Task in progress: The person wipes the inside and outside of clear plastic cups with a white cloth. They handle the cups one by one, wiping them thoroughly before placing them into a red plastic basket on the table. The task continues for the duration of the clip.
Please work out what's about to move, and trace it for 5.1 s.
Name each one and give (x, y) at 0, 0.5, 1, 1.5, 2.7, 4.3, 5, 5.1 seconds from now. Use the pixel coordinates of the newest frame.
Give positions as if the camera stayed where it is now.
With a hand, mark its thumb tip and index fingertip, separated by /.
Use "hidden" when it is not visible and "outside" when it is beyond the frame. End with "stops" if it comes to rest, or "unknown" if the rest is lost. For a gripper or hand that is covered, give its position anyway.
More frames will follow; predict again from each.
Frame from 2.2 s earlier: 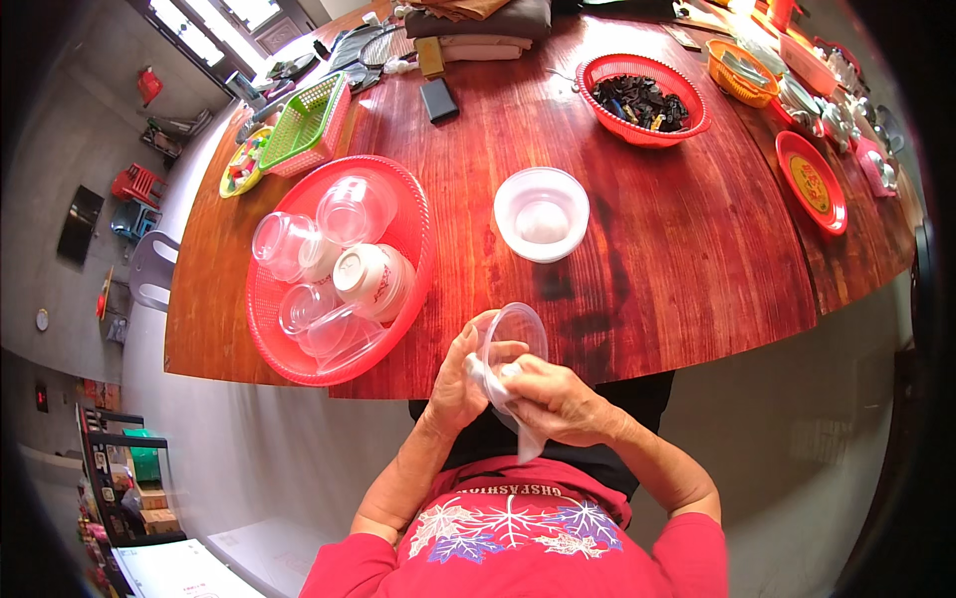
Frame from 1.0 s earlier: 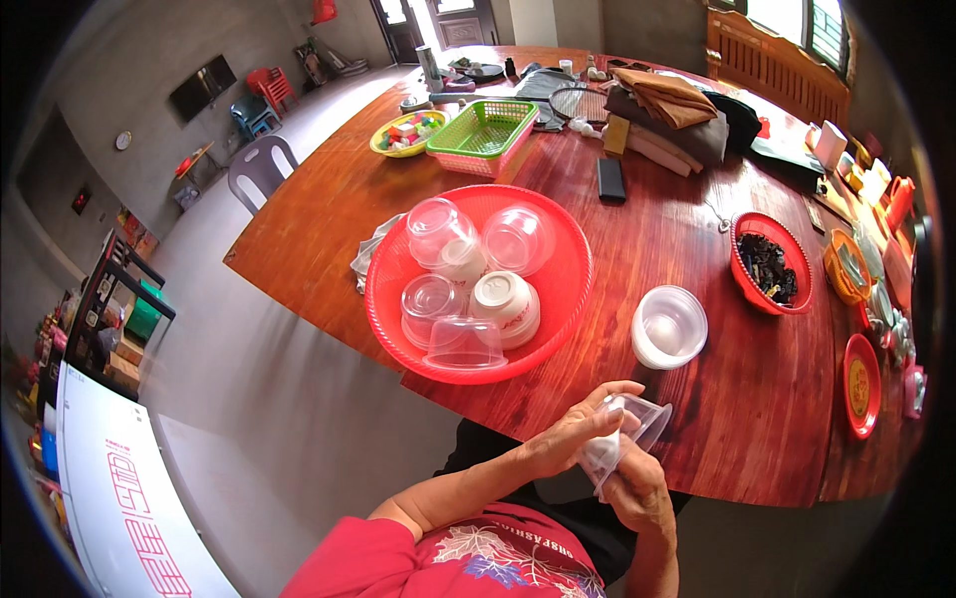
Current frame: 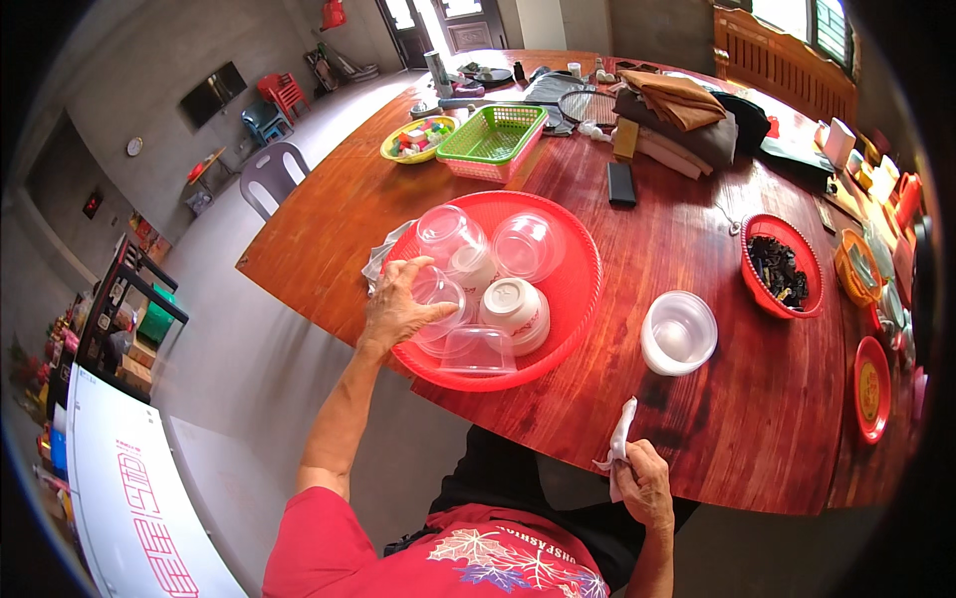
white cloth: (618, 446) (609, 448) (611, 452) (615, 454) (619, 451) (619, 450) (634, 454) (654, 455)
clear plastic cup: (478, 351) (478, 351) (484, 348) (450, 297) (443, 309) stops
clear plastic cup: (680, 330) (680, 330) (680, 330) (680, 330) (680, 330) (671, 325) (658, 341) (643, 372)
left hand: (454, 310)/(427, 259) (460, 301)/(429, 262) (512, 372)/(483, 316) (462, 332)/(437, 267) (455, 255)/(415, 207) (667, 366)/(663, 362) (641, 364)/(642, 361) (622, 394)/(622, 392)
right hand: (621, 462)/(617, 453) (611, 466)/(607, 457) (613, 464)/(607, 457) (615, 466)/(610, 459) (618, 463)/(614, 454) (616, 460)/(615, 451) (641, 454)/(634, 451) (664, 451)/(655, 450)

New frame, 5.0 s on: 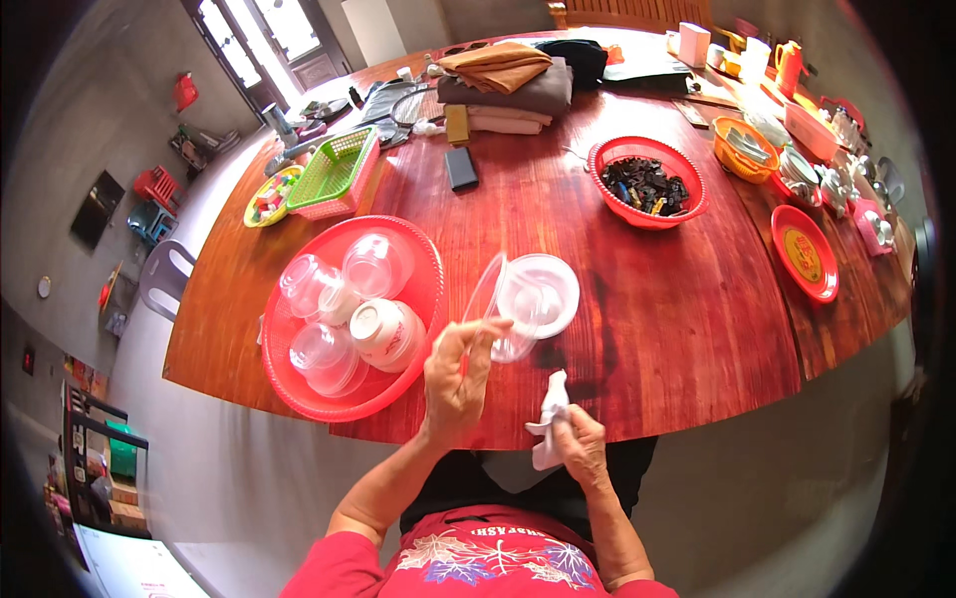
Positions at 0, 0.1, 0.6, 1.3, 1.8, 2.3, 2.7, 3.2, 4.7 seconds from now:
white cloth: (551, 419) (567, 413) (521, 386) (522, 433) (490, 401) (494, 414) (532, 414) (513, 421) (502, 403)
clear plastic cup: (500, 311) (500, 346) (519, 404) (514, 427) (498, 418) (494, 400) (482, 397) (479, 406) (506, 421)
left hand: (493, 339)/(495, 335) (488, 373)/(490, 371) (513, 430)/(514, 429) (517, 460)/(527, 436) (499, 440)/(507, 409) (481, 413)/(493, 406) (463, 402)/(477, 398) (458, 408)/(470, 405) (498, 460)/(510, 446)
right hand: (558, 415)/(550, 415) (575, 406)/(566, 408) (525, 374)/(524, 360) (518, 409)/(511, 383) (493, 433)/(496, 395) (509, 401)/(513, 374) (545, 415)/(552, 395) (520, 442)/(513, 416) (513, 418)/(504, 402)

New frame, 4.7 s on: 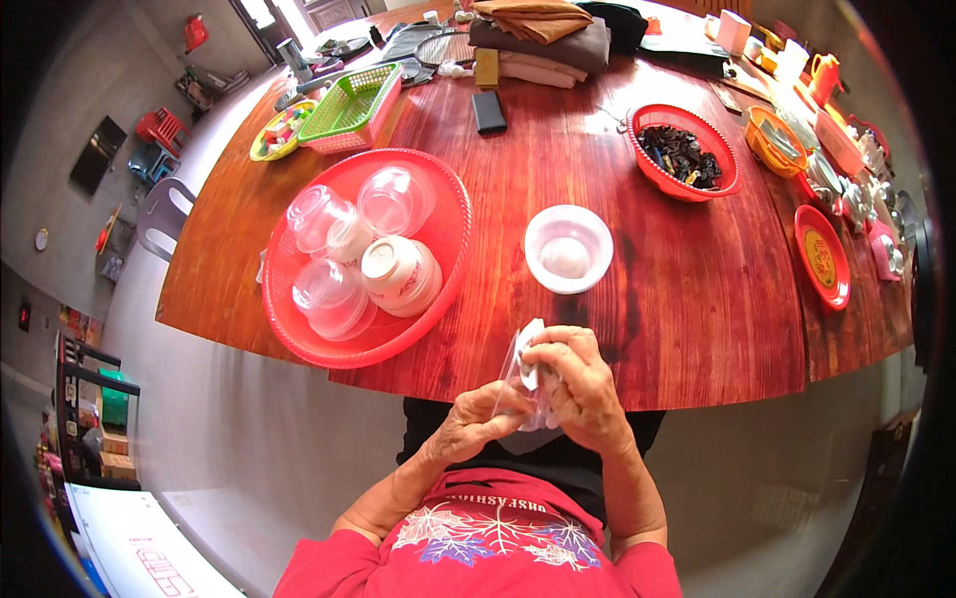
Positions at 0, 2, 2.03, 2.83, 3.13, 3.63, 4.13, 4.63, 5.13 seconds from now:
white cloth: (530, 359) (510, 359) (509, 359) (514, 359) (531, 343) (529, 354) (518, 360) (531, 343) (555, 380)
left hand: (515, 421)/(531, 406) (531, 403)/(533, 351) (531, 402)/(534, 356) (534, 407)/(533, 347) (536, 425)/(539, 416) (525, 410)/(526, 386) (514, 396)/(514, 369) (531, 436)/(533, 422) (538, 445)/(541, 440)
right hand: (539, 376)/(533, 359) (513, 400)/(505, 382) (515, 394)/(508, 377) (520, 390)/(513, 363) (544, 334)/(535, 327) (543, 374)/(542, 345) (526, 398)/(526, 371) (549, 349)/(540, 332) (546, 350)/(537, 335)

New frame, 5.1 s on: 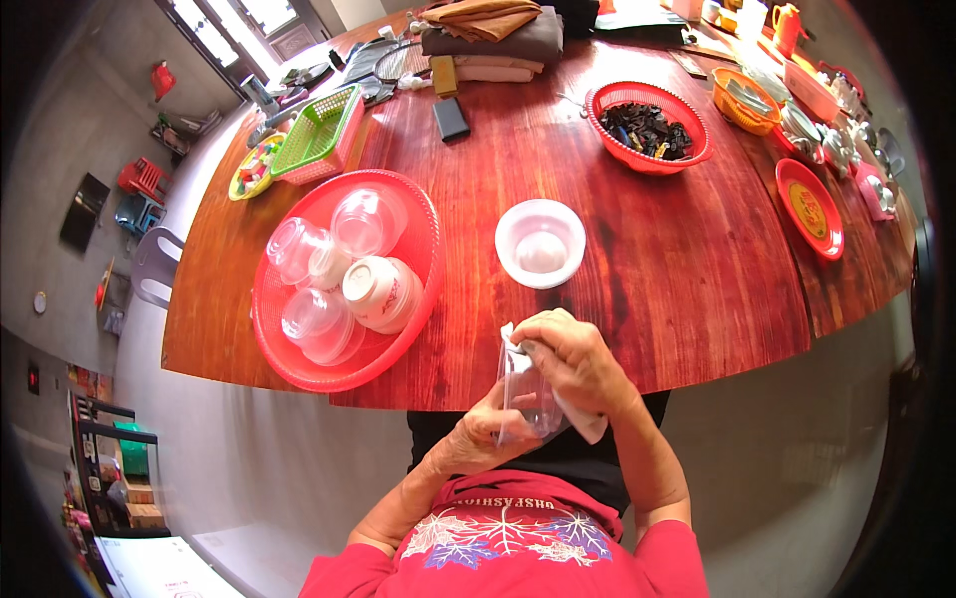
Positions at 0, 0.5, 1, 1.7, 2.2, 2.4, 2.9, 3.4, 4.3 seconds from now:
white cloth: (541, 377) (540, 407) (567, 414) (502, 394) (503, 354) (497, 359) (483, 334) (478, 361) (487, 404)
clear plastic cup: (530, 392) (483, 352) (512, 349) (509, 355) (504, 370) (504, 368) (490, 369) (503, 374) (490, 358)
left hand: (537, 443)/(537, 438) (487, 383)/(472, 376) (473, 376)/(491, 344) (474, 345)/(497, 316) (451, 339)/(507, 328) (451, 339)/(500, 325) (429, 346)/(485, 323) (433, 353)/(497, 332) (449, 355)/(475, 311)
right hand: (528, 348)/(517, 335) (534, 368)/(522, 356) (571, 357)/(548, 350) (511, 414)/(494, 394) (500, 363)/(493, 333) (510, 391)/(506, 361) (487, 376)/(482, 346) (480, 378)/(471, 347) (499, 433)/(477, 396)

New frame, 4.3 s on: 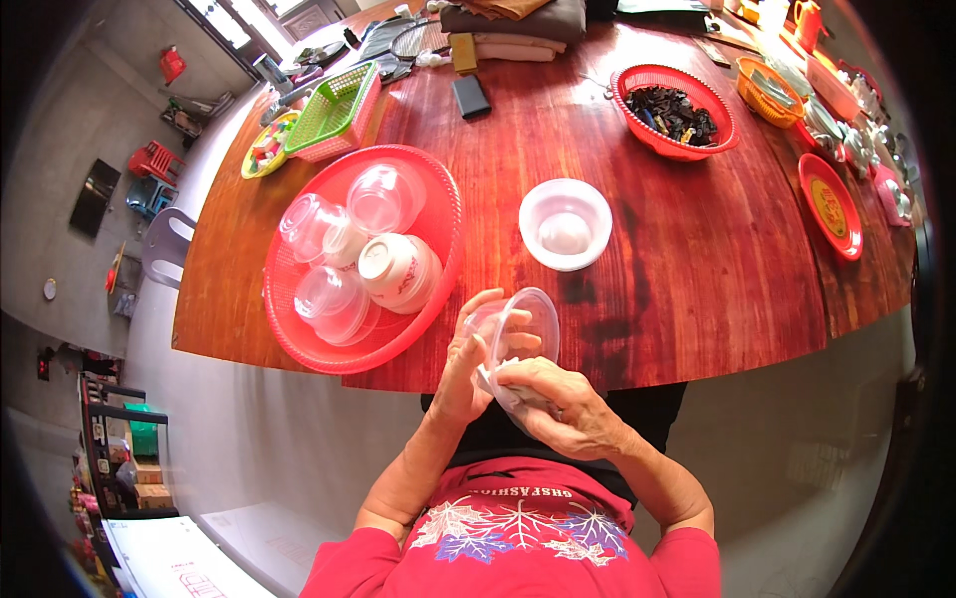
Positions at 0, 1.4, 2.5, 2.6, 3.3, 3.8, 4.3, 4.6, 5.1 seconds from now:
white cloth: (508, 389) (572, 328) (517, 370) (496, 325) (525, 334) (509, 322) (526, 315) (520, 279) (480, 331)
clear plastic cup: (512, 341) (522, 358) (528, 347) (523, 368) (510, 354) (489, 341) (480, 366) (485, 368) (461, 332)
left hand: (471, 336)/(497, 291) (477, 326)/(529, 319) (471, 319)/(527, 310) (478, 332)/(531, 314) (469, 322)/(515, 299) (446, 324)/(471, 263) (449, 305)/(521, 282) (487, 373)/(515, 289) (485, 364)/(452, 269)
right hand: (519, 420)/(498, 381) (541, 364)/(529, 326) (509, 374)/(507, 347) (503, 360)/(489, 332) (547, 321)/(545, 293) (534, 302)/(535, 284) (536, 328)/(531, 304) (519, 297)/(520, 268) (517, 317)/(499, 278)

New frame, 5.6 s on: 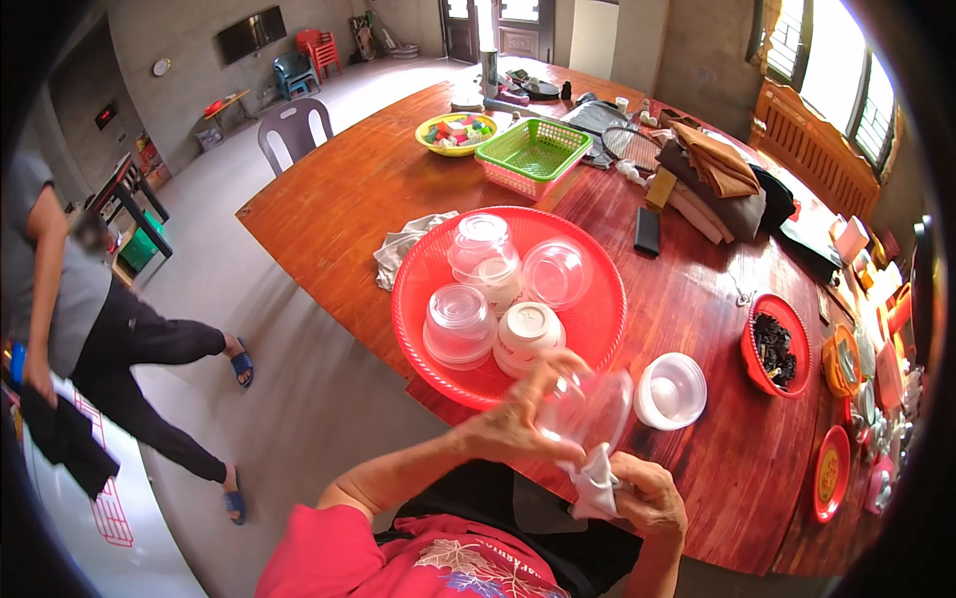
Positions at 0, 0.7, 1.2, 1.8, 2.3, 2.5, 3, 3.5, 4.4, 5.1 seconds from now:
white cloth: (595, 484) (599, 501) (604, 491) (580, 494) (622, 483) (679, 456) (655, 431) (628, 439) (631, 439) (638, 440)
clear plastic cup: (583, 419) (462, 308) (483, 321) stops
clear plastic cup: (671, 390) (671, 390) (671, 390) (677, 375) (677, 376) (649, 433) (643, 461) (627, 446) (615, 475) (617, 455)
left hand: (579, 461)/(586, 364) (475, 329)/(457, 266) (613, 419)/(634, 380) (663, 412)/(657, 404) (663, 395)/(661, 394) (633, 437)/(634, 433) (614, 491)/(624, 484) (602, 470)/(610, 453) (586, 514)/(602, 498) (594, 486)/(604, 458)
right hand: (610, 496)/(595, 478) (614, 498)/(610, 487) (629, 482)/(643, 469) (608, 481)/(621, 472) (643, 484)/(648, 478) (696, 471)/(706, 460) (659, 429)/(661, 417) (619, 462)/(626, 449) (642, 425)/(634, 420) (642, 443)/(650, 426)

